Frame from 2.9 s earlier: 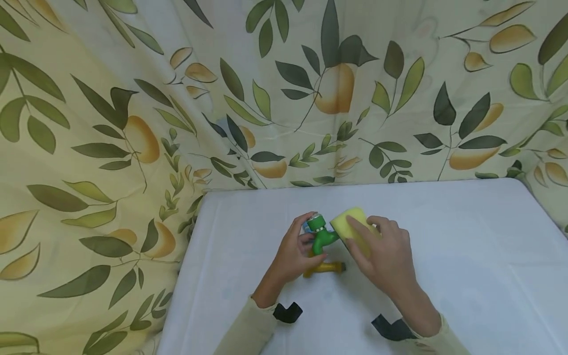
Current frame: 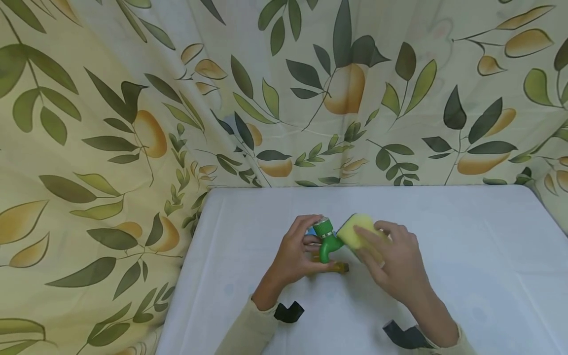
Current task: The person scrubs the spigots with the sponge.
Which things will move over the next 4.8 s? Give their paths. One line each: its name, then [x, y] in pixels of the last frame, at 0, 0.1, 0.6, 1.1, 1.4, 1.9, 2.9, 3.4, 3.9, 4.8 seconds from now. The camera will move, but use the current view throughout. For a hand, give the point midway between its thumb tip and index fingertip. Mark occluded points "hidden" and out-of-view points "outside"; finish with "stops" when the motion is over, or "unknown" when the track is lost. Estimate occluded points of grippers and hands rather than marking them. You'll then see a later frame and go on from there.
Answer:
green spigot: [328, 241] [329, 241] [334, 246] [332, 260] [330, 245] [327, 235] [327, 251] [326, 250] [325, 242] [321, 241]
yellow sponge: [359, 235] [364, 233] [357, 234] [350, 245] [361, 237] [349, 248] [351, 242] [347, 250] [344, 260] [344, 254]
left hand: [339, 241] [339, 240] [346, 245] [348, 250] [340, 245] [344, 245] [346, 250] [348, 255] [349, 255] [345, 251]
right hand: [365, 239] [365, 238] [358, 241] [358, 247] [366, 241] [359, 248] [353, 255] [352, 259] [352, 260] [348, 256]

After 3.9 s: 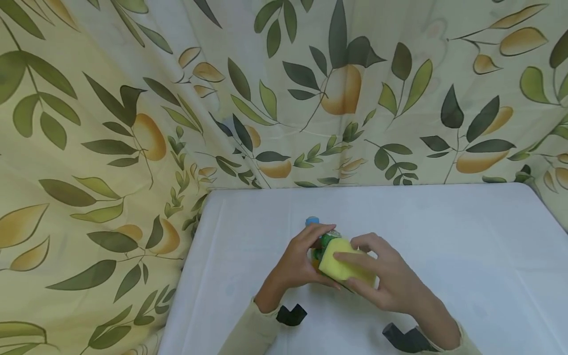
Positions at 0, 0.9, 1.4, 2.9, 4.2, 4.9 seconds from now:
green spigot: [324, 243] [320, 242] [320, 245] [327, 254] [329, 253] [322, 245]
yellow sponge: [343, 260] [343, 254] [346, 256] [349, 240] [349, 238] [342, 248]
left hand: [348, 255] [344, 251] [343, 251] [333, 243] stops
right hand: [351, 259] [347, 256] [352, 251] [350, 245] [354, 243] [350, 252]

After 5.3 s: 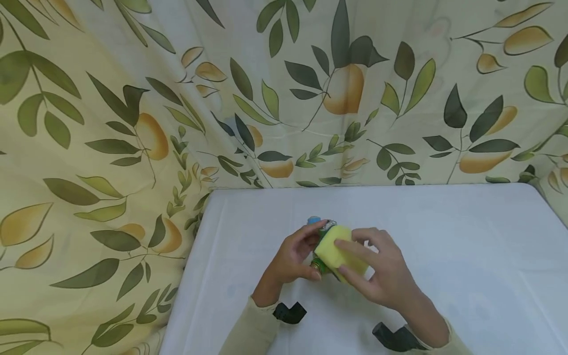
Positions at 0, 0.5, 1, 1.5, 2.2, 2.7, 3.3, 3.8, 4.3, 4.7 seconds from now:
green spigot: [319, 251] [322, 247] [330, 250] [335, 254] [335, 259] [334, 252] [326, 232] [323, 224] [329, 224] [325, 228]
yellow sponge: [343, 248] [343, 249] [357, 233] [359, 229] [350, 240] [354, 236] [354, 241] [351, 243] [341, 257] [347, 247]
left hand: [332, 245] [334, 242] [345, 251] [354, 260] [355, 251] [352, 246] [331, 225] [326, 223] [327, 225] [325, 228]

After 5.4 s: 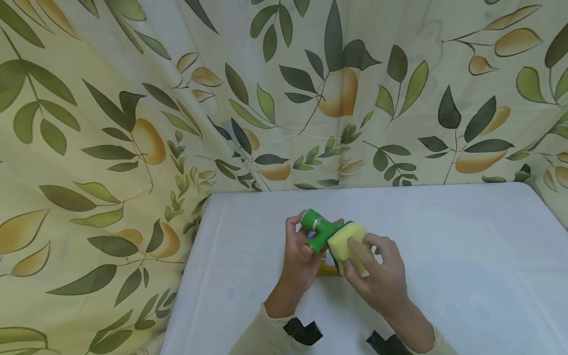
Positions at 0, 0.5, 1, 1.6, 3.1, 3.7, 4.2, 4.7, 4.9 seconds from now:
green spigot: [321, 231] [328, 246] [330, 252] [336, 259] [324, 234] [315, 234] [328, 240] [327, 234] [325, 234]
yellow sponge: [346, 247] [348, 246] [352, 241] [355, 235] [359, 236] [354, 227] [353, 226] [365, 232] [366, 235]
left hand: [319, 228] [338, 235] [337, 224] [349, 243] [337, 234] [357, 252] [362, 258] [339, 237] [336, 233]

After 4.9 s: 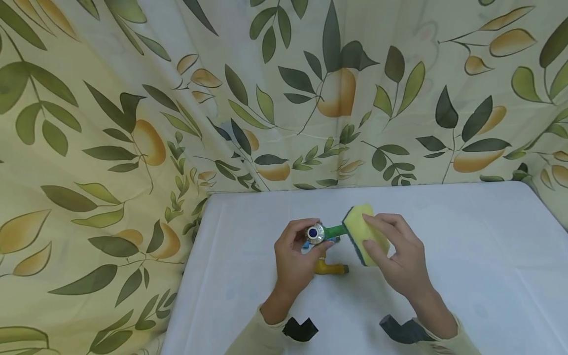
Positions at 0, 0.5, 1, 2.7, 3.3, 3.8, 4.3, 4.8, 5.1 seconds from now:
green spigot: [325, 233] [327, 239] [331, 240] [325, 219] [347, 248] [337, 247] [307, 211] [310, 206] [311, 207]
yellow sponge: [365, 234] [366, 233] [363, 227] [356, 235] [370, 226] [382, 224] [385, 230] [383, 234] [383, 235]
left hand: [335, 232] [332, 226] [331, 224] [337, 233] [350, 255] [340, 245] [310, 199] [313, 192] [315, 194]
right hand: [377, 225] [378, 230] [368, 234] [366, 235] [376, 227] [389, 220] [392, 226] [391, 230] [391, 230]

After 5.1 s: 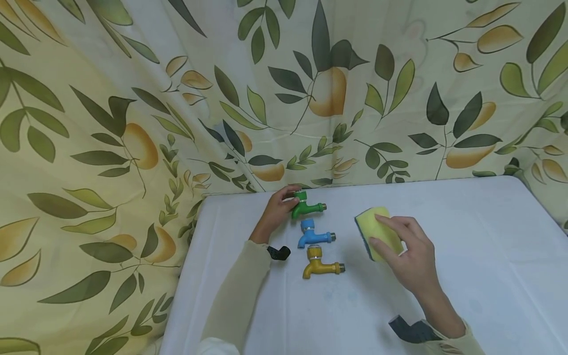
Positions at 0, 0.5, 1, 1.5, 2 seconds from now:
yellow sponge: [377, 233] [376, 233] [376, 234] [375, 231] [358, 227]
left hand: [310, 194] [310, 200] [310, 200] [302, 201] [296, 214]
right hand: [385, 228] [383, 229] [382, 230] [381, 228] [365, 229]

